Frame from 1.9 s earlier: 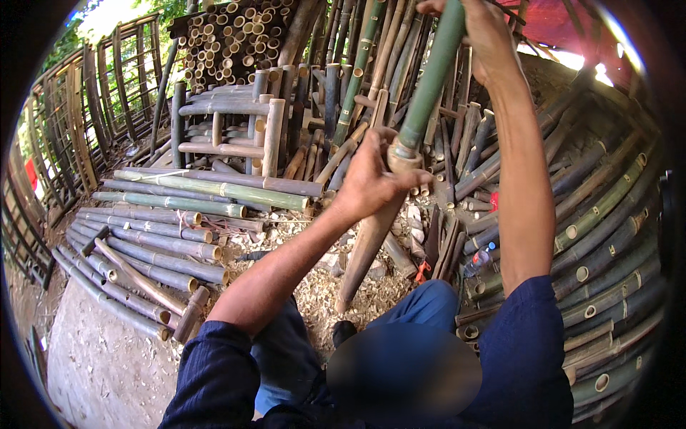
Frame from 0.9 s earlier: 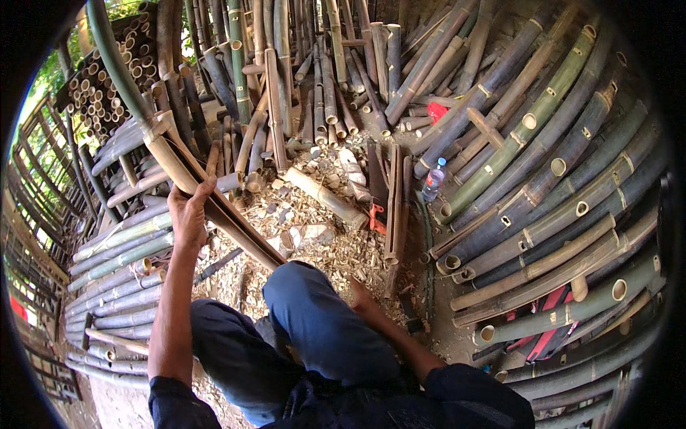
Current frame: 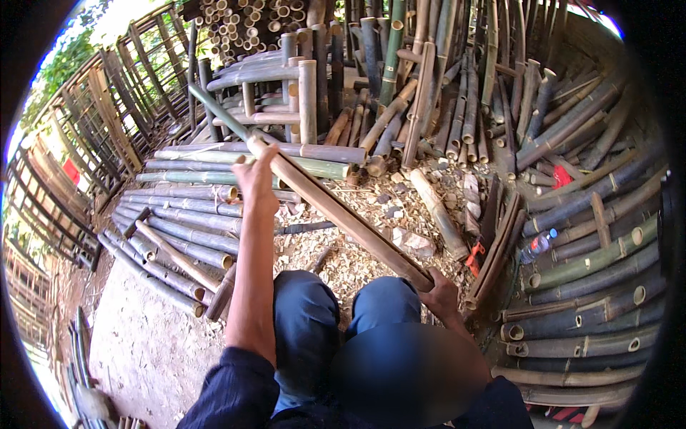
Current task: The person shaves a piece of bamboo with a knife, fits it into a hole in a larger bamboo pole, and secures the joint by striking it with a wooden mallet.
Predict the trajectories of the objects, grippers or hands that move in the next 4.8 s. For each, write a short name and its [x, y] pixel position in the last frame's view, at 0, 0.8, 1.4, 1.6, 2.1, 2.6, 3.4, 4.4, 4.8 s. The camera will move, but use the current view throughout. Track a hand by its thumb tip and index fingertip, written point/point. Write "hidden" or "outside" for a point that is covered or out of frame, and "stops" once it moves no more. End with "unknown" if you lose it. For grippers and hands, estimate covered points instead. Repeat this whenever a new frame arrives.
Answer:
split tan bamboo with green pole inserted: [311, 193] [332, 209] stops
weathered brown bamboo piece: [502, 255] [502, 255] [492, 281] [497, 286] [539, 313] [568, 387] [597, 347] [607, 355] [625, 332]
slotted tan bamboo piece: [493, 247] [493, 247] [493, 247] [493, 247] [503, 234] [510, 256] [470, 174] [471, 198] [459, 212]
left hand: [281, 142]/[257, 152] [232, 155]/[231, 142] [375, 189]/[373, 177] [428, 227]/[425, 220] [487, 302]/[483, 291] [495, 302]/[494, 299] [524, 216]/[525, 209] [538, 260]/[537, 247] [538, 259]/[534, 247]
right hand: [415, 288]/[427, 271] [487, 263]/[496, 269] [497, 277]/[495, 285] [506, 285]/[500, 292] [522, 349]/[526, 337] [546, 386]/[559, 378] [605, 369]/[617, 360] [592, 328]/[612, 308] unknown

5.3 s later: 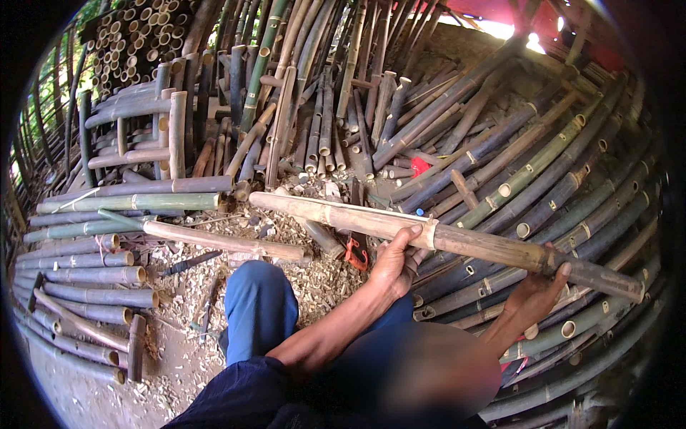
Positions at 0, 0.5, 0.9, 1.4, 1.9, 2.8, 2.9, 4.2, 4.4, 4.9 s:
weathered brown bamboo piece: [533, 258] [378, 201] [291, 217] [248, 231] [238, 231] stops
slotted tan bamboo piece: [343, 217] [178, 154] [134, 184] [123, 198] [154, 233] stops
pale wooden club mallet: [322, 236] [322, 236] [322, 236] [322, 236] [322, 236] [302, 213] [299, 214] [352, 250] [352, 250] hidden
narrow chisel-like hand tool: [208, 306] [208, 306] [208, 306] [208, 306] [213, 293] [211, 297] [207, 296] [199, 325] [207, 330] [207, 330]
left hand: [416, 228]/[417, 225] [339, 182]/[334, 185] [233, 194]/[226, 205] [196, 213]/[193, 221] [206, 268]/[206, 273] [213, 306]/[207, 298] [209, 306]/[203, 300] [216, 320]/[212, 317] [172, 330]/[168, 326] [114, 360]/[107, 360]
right hand: [570, 271]/[562, 252] [518, 288]/[514, 276] [374, 269]/[372, 265] [294, 249]/[293, 244] [302, 266]/[302, 241] [323, 244]/[334, 231] [320, 244]/[332, 231] [338, 284]/[339, 259] [313, 269]/[309, 243] [310, 293]/[312, 267]

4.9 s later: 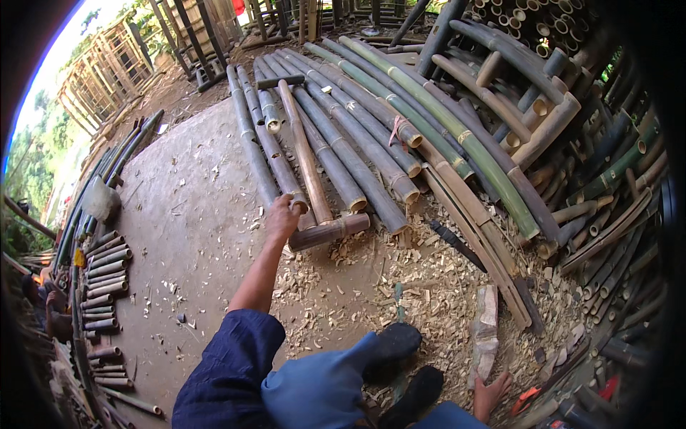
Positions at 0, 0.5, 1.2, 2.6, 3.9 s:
dark bamboo pole with two holes: [267, 102] [267, 102] [267, 102] [249, 112] [387, 171]
left hand: [296, 206]/[289, 197] [291, 207]/[281, 202] [308, 197]/[298, 191] [267, 243]/[241, 239] [383, 138]/[385, 144]
right hand: [478, 380]/[505, 369] [474, 371]/[478, 354] [443, 374]/[457, 356] [289, 131]/[283, 147] outside/[525, 416]

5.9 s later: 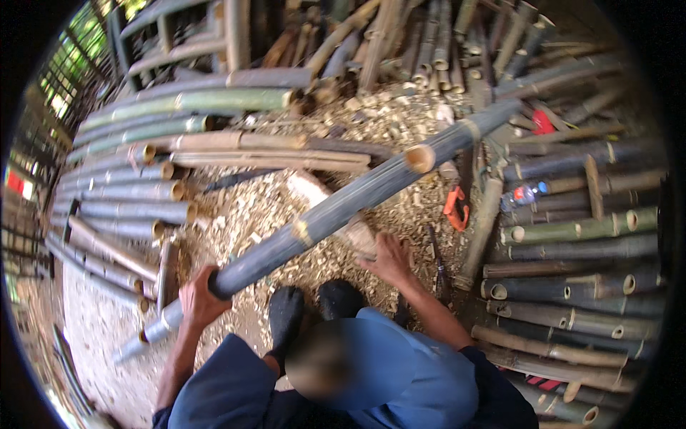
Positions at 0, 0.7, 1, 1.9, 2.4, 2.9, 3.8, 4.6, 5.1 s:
dark bamboo pole with two holes: [316, 223] [306, 237] [296, 246] [296, 246] [259, 280] [254, 284] [245, 349] stops
brown bamboo rail with two short crosspieces: [113, 249] [113, 249] [113, 249] [113, 249] [113, 249] [113, 249] [109, 258] [137, 228] [198, 274]
hand saw with orange handle: [463, 182] [506, 182] [508, 299] [476, 324] stops
pale notched wooden block: [338, 218] [336, 220] [336, 220] [336, 220] [336, 220] [344, 224] [349, 218] [345, 250] [345, 250]
left hand: [228, 301]/[216, 272] [225, 306]/[215, 285] [291, 351]/[283, 326] [301, 395]/[296, 368] [204, 333]/[183, 309] [236, 300]/[236, 279] [143, 251]/[146, 259] [162, 246]/[180, 208] [181, 286]/[190, 280]
right hand: [357, 263]/[379, 233] [494, 223]/[494, 221] [484, 315]/[485, 312] [416, 363]/[425, 352] [378, 273]/[400, 246] [370, 271]/[389, 254] [378, 269]/[394, 249] [406, 241]/[428, 190] [421, 173]/[426, 161]

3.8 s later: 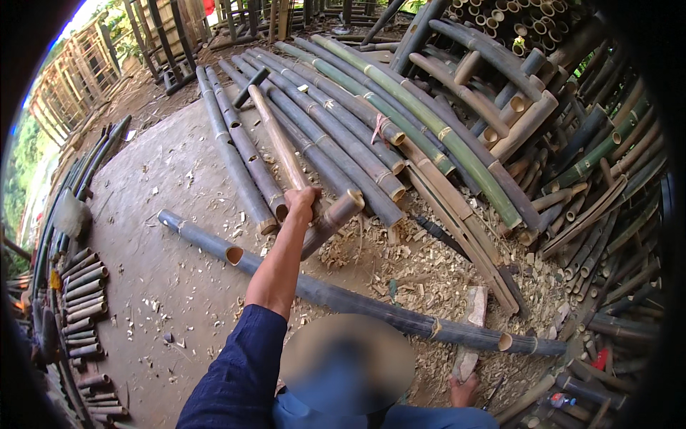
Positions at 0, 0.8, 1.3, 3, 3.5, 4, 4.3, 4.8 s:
pale wooden club mallet: [525, 399] [525, 399] [525, 399] [525, 399] [525, 399] [523, 423] [519, 402] [563, 414]
brown bamboo rail with two short crosspieces: [285, 156] [424, 210] [383, 275] [384, 287] [402, 287] [435, 308] [415, 295] [416, 297]
pale notched wooden block: [471, 332] [470, 356] stops
left hand: [319, 189]/[311, 195] [448, 254]/[447, 232] [382, 275]/[385, 275] [258, 181]/[273, 168] [235, 159]/[225, 171] [389, 256]/[405, 222] [434, 319]/[438, 296] [437, 313]/[439, 299]
right hand: [452, 379]/[471, 376] [533, 379]/[552, 360] [548, 348]/[550, 343] [532, 366]/[541, 349] [532, 331]/[539, 322] [520, 416]/[525, 422] [499, 407]/[511, 415] [535, 428]/[542, 416]

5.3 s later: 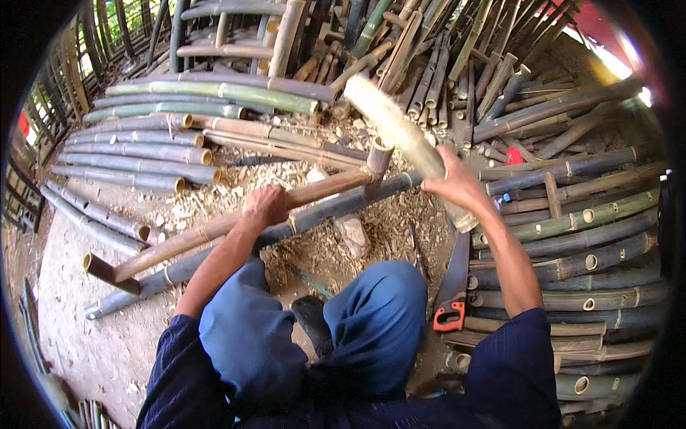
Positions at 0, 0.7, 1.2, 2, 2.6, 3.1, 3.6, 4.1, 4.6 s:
pale wooden club mallet: [409, 145] [427, 121] [396, 142] [48, 194] [54, 198] [51, 211] [61, 235] [88, 209] [396, 132]
brown bamboo rail with two short crosspieces: [249, 214] [248, 217] [244, 216] [200, 230] [186, 238] [188, 237] [186, 241] [215, 228] [248, 217]
left hand: [278, 205]/[273, 200] [278, 211]/[275, 208] [255, 195]/[242, 170] [116, 250]/[108, 247] [121, 252]/[112, 248] [124, 252]/[112, 246] [125, 254]/[113, 247] [124, 256]/[119, 250] [120, 260]/[119, 259]
right hand: [428, 181]/[439, 147] [434, 175]/[450, 142] [396, 198]/[414, 168] [88, 189]/[74, 152] [76, 206]/[65, 177] [79, 212]/[59, 185] [88, 234]/[65, 207] [133, 205]/[108, 167] [413, 163]/[433, 123]

